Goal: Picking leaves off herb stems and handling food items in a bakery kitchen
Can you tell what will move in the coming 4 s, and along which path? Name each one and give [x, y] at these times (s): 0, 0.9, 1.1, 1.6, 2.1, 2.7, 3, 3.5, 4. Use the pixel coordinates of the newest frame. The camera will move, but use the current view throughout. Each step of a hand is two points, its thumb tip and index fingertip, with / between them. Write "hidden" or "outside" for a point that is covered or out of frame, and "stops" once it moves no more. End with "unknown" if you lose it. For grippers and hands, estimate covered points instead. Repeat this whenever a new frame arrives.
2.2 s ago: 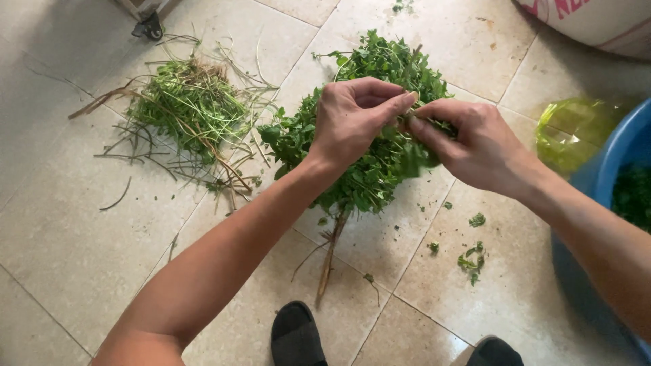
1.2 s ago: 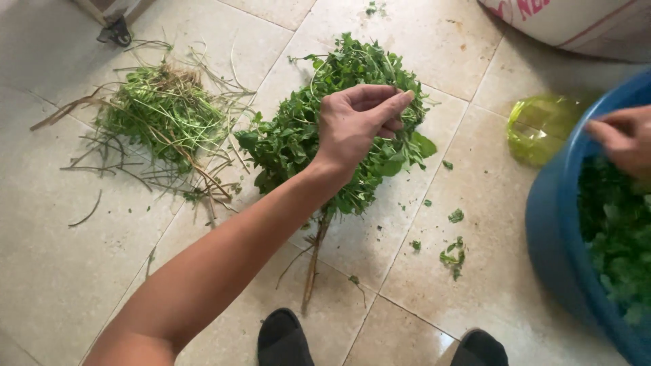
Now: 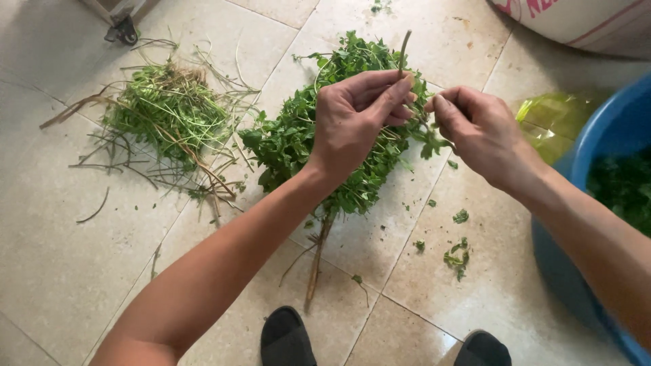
herb stem: hidden hidden hidden hidden [444, 114] [435, 165] [461, 168] [446, 158] [468, 184]
handful of herb leaves: hidden [434, 147] [448, 155] [446, 188] [486, 209] [508, 176] [519, 146] [533, 130] [503, 158]
left hand: [407, 92]/[411, 78] [239, 98]/[221, 84] [258, 125]/[240, 99] [374, 157]/[370, 160] [441, 122]/[445, 115] [438, 156]/[452, 149] [453, 164]/[460, 159] [448, 150]/[443, 143] [457, 122]/[445, 121]
right hand: [436, 108]/[426, 115] [439, 119]/[435, 128] [443, 128]/[433, 139] [441, 159]/[435, 177] [457, 203]/[464, 210] [494, 180]/[475, 166] [499, 132]/[469, 132] [505, 131]/[491, 150] [466, 155]/[457, 162]

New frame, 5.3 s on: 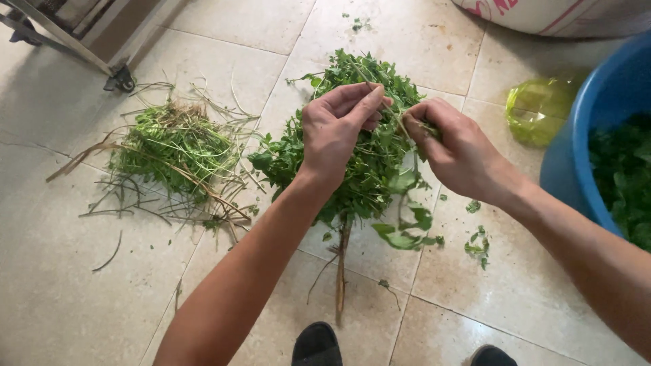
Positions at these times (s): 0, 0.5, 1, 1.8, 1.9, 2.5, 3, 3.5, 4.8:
herb stem: [409, 158] [397, 119] [417, 150] [374, 120] [375, 118] [396, 116] [392, 109] [396, 111] [380, 102]
handful of herb leaves: [431, 130] [460, 112] [439, 133] [425, 149] [431, 146] [429, 139] [435, 132] [443, 127] [432, 147]
left hand: [379, 90]/[378, 86] [397, 104]/[392, 93] [391, 92]/[384, 86] [353, 77]/[348, 76] [353, 78]/[348, 79] [396, 99]/[390, 92] [397, 90]/[391, 85] [395, 99]/[388, 95] [385, 98]/[379, 90]
right hand: [404, 128]/[402, 130] [444, 97]/[432, 109] [412, 130]/[404, 136] [394, 155]/[389, 152] [396, 151]/[392, 148] [414, 141]/[407, 140] [398, 128]/[396, 130] [432, 105]/[419, 125] [405, 150]/[399, 141]

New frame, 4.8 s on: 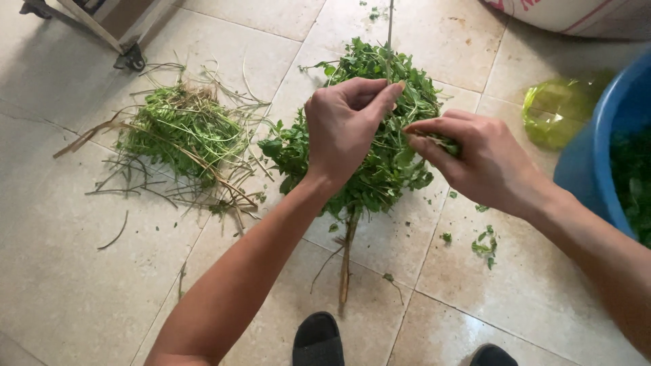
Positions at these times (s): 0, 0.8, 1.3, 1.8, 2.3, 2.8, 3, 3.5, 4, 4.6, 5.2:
herb stem: [391, 97] [411, 109] [403, 98] [379, 84] [358, 77] [238, 66] hidden hidden hidden hidden hidden
herb stem: hidden hidden hidden hidden hidden hidden hidden hidden [445, 118] [439, 130] [389, 126]
handful of herb leaves: [444, 143] [466, 135] [447, 142] [482, 114] [449, 129] [462, 136] [484, 139] [500, 139] [525, 115] [487, 131] [453, 143]
left hand: [397, 92]/[390, 85] [414, 117]/[407, 101] [414, 112]/[408, 105] [398, 101]/[393, 92] [391, 95]/[387, 87] [264, 71]/[235, 73] [272, 104]/[212, 93] [401, 137]/[397, 143] [436, 127]/[443, 118] [441, 145]/[442, 138] [394, 111]/[383, 109]
right hand: [416, 146]/[410, 137] [450, 115]/[439, 136] [419, 142]/[416, 142] [466, 95]/[454, 109] [424, 125]/[415, 129] [471, 113]/[453, 116] [493, 111]/[485, 118] [479, 120]/[465, 130] [511, 87]/[478, 96] [449, 132]/[449, 131] [422, 144]/[408, 140]

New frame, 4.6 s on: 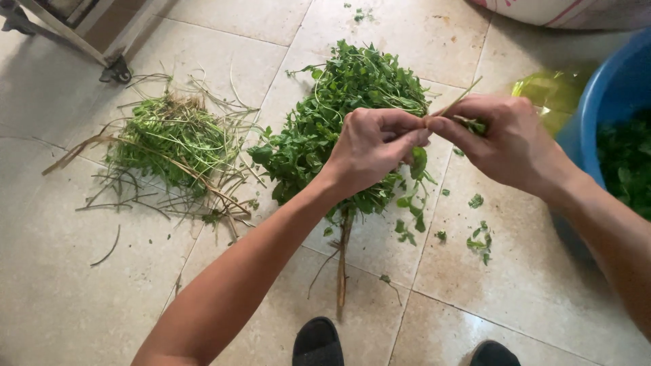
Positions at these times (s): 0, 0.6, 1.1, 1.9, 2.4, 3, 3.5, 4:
herb stem: [425, 127] [376, 124] [389, 123] [396, 114] [394, 116] [382, 106] [385, 113] [399, 119]
handful of herb leaves: [472, 127] [439, 140] [431, 143] [431, 131] [437, 131] [459, 119] [438, 148] [443, 141]
left hand: [427, 141]/[428, 135] [380, 109]/[370, 107] [382, 98]/[377, 101] [389, 119]/[399, 87] [393, 110]/[388, 82] [378, 101]/[370, 80] [382, 94]/[377, 78] [401, 124]/[401, 111]
right hand: [435, 129]/[435, 128] [408, 141]/[395, 137] [397, 132]/[393, 135] [399, 126]/[390, 127] [406, 128]/[399, 134] [424, 122]/[408, 116] [406, 159]/[403, 158] [407, 145]/[411, 159]

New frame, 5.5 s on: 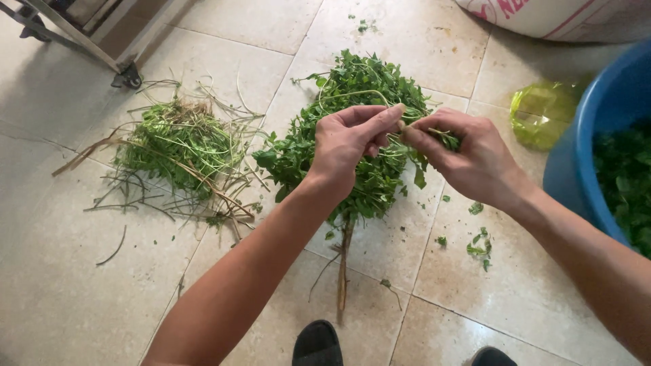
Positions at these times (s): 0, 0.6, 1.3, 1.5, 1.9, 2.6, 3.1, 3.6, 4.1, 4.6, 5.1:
herb stem: [392, 112] [373, 99] [298, 49] hidden hidden hidden hidden hidden hidden hidden hidden
short herb sprig: hidden hidden hidden hidden hidden [363, 76] [383, 89] [248, 74] hidden hidden hidden
handful of herb leaves: [444, 140] [461, 138] [457, 130] [482, 117] [467, 125] [454, 134] [428, 138] [429, 147] [452, 146] [458, 151] [457, 157]
left hand: [397, 111]/[390, 113] [376, 106]/[370, 101] [304, 84]/[302, 74] [183, 102]/[159, 97] [336, 131]/[338, 136] [360, 96]/[359, 94] [397, 105]/[394, 100] [249, 85]/[249, 84] [348, 134]/[354, 138] [367, 125]/[368, 131] [369, 137]/[383, 139]
right hand: [407, 140]/[405, 140] [430, 131]/[420, 127] [453, 110]/[437, 124] [490, 85]/[476, 95] [472, 93]/[465, 99] [436, 108]/[418, 115] [404, 118]/[392, 120] [421, 117]/[414, 129] [435, 119]/[432, 128] [437, 125]/[439, 136] [431, 134]/[419, 140]

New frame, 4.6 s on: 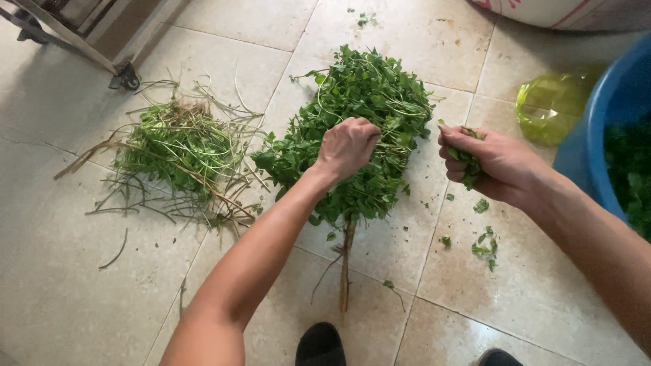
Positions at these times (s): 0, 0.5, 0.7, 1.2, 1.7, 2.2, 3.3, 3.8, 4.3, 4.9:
thin herb sprig: hidden hidden [395, 142] [414, 130] [390, 124] [413, 131] hidden hidden hidden hidden
thin herb sprig: hidden hidden hidden hidden hidden hidden [390, 132] [403, 112] [390, 128] [402, 146]
handful of herb leaves: [467, 158] [466, 164] [464, 164] [454, 141] [460, 152] [437, 149] [464, 155] [472, 136] [458, 143] [431, 162]
left hand: [373, 131]/[375, 137] [377, 142]/[392, 144] [389, 146]/[390, 151] [406, 144]/[409, 138] [387, 129]/[387, 124] [412, 113]/[405, 110] [380, 135]/[381, 143] [394, 122]/[398, 117] [382, 125]/[387, 124] [395, 108]/[392, 104]
right hand: [443, 131]/[446, 142] [438, 140]/[426, 147] [437, 143]/[426, 146] [428, 122]/[422, 129] [434, 134]/[432, 151] [423, 134]/[418, 144] [441, 138]/[437, 147] [449, 110]/[435, 103] [433, 129]/[429, 144] [401, 157]/[392, 158]

